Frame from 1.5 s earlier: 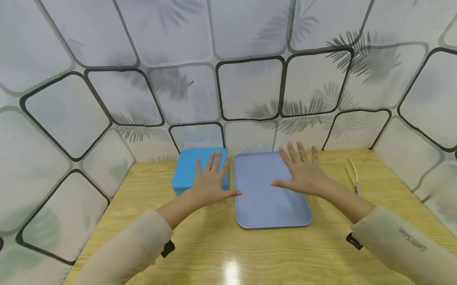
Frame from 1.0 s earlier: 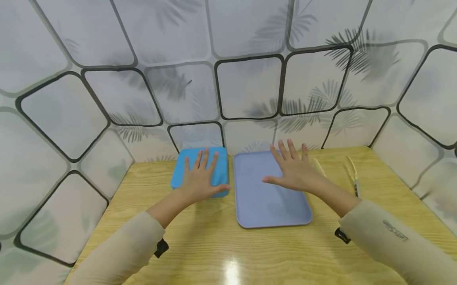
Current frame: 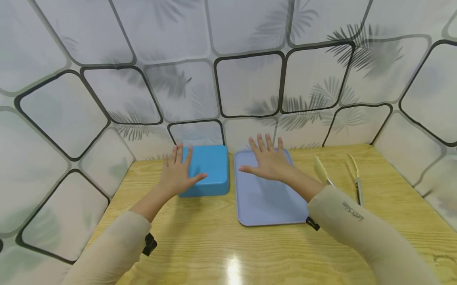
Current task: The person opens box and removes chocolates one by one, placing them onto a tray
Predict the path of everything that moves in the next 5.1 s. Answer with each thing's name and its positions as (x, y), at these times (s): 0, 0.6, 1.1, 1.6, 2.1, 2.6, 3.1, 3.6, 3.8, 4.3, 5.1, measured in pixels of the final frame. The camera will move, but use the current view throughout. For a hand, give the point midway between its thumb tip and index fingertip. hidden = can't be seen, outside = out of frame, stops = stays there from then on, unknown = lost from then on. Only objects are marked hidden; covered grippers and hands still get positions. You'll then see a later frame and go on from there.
blue square box lid: (202, 165) (202, 165) (202, 165) (202, 165) (202, 164) (202, 165) (202, 164) (200, 162) (200, 162) (201, 172) (195, 192)
right hand: (245, 151) (233, 152) (229, 152) (228, 155) (226, 157) (225, 162) (226, 162) (227, 161) (227, 161) (228, 166) (227, 185)

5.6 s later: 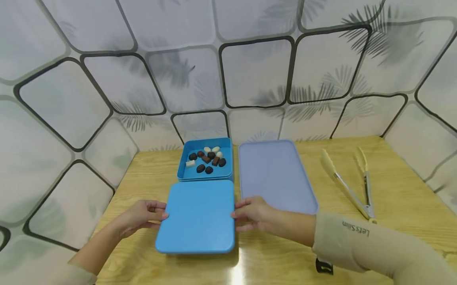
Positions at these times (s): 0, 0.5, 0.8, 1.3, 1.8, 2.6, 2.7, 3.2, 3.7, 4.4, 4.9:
left hand: (167, 212) (169, 216) (171, 216) (175, 214) (176, 210) (172, 180) (174, 176) (180, 162) (186, 165) unknown
right hand: (232, 211) (231, 218) (231, 213) (231, 211) (231, 207) (241, 183) (243, 179) (256, 168) (282, 161) (321, 159) (350, 159)

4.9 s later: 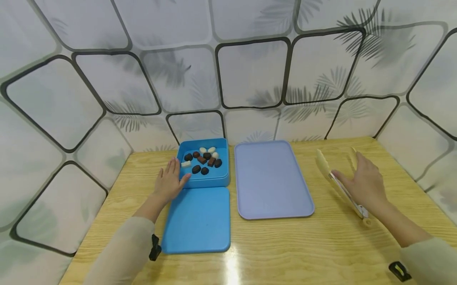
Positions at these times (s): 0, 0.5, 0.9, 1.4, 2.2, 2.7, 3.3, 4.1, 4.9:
metal tongs with cream tips: (341, 186) (341, 186) (340, 186) (341, 185) (342, 182) (341, 182) (328, 182) (321, 179) (294, 170)
right hand: (345, 160) (349, 171) (346, 180) (349, 183) (348, 181) (347, 182) (336, 176) (331, 173) (303, 163)

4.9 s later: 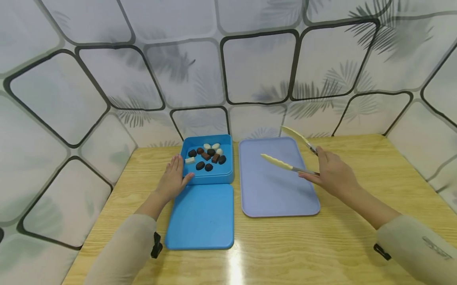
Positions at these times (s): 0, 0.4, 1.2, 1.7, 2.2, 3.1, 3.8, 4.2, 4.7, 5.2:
metal tongs with cream tips: (301, 169) (286, 167) (261, 162) (248, 157) (235, 159) (227, 163) (230, 159) (228, 161) (225, 157) (229, 154)
round dark chocolate: (208, 167) (208, 167) (208, 167) (208, 167) (208, 167) (208, 167) (206, 167) (208, 163) (207, 160) (206, 156)
right hand: (310, 162) (293, 159) (268, 154) (251, 150) (238, 156) (233, 166) (236, 165) (235, 167) (230, 163) (235, 160)

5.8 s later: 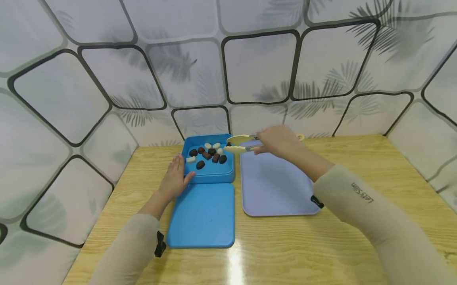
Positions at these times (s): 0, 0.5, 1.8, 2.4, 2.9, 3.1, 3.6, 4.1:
metal tongs with cream tips: (253, 145) (275, 147) (275, 152) (271, 155) (275, 159) (275, 158) stops
round dark chocolate: (228, 144) (252, 146) (255, 153) (254, 151) (252, 154) (251, 153) (251, 148) (251, 149)
right hand: (260, 151) (282, 154) (278, 159) (274, 154) (281, 165) (281, 165) (279, 161) (280, 158)

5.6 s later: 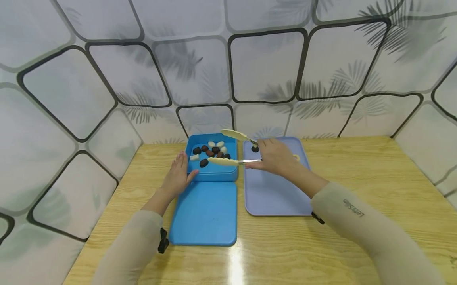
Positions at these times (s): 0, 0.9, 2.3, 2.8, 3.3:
metal tongs with cream tips: (247, 159) (230, 160) (223, 161) (232, 154) (251, 149)
oval dark chocolate: (204, 163) (204, 163) (202, 161) (209, 151) (223, 144)
right hand: (252, 154) (233, 161) (228, 167) (237, 159) (258, 154)

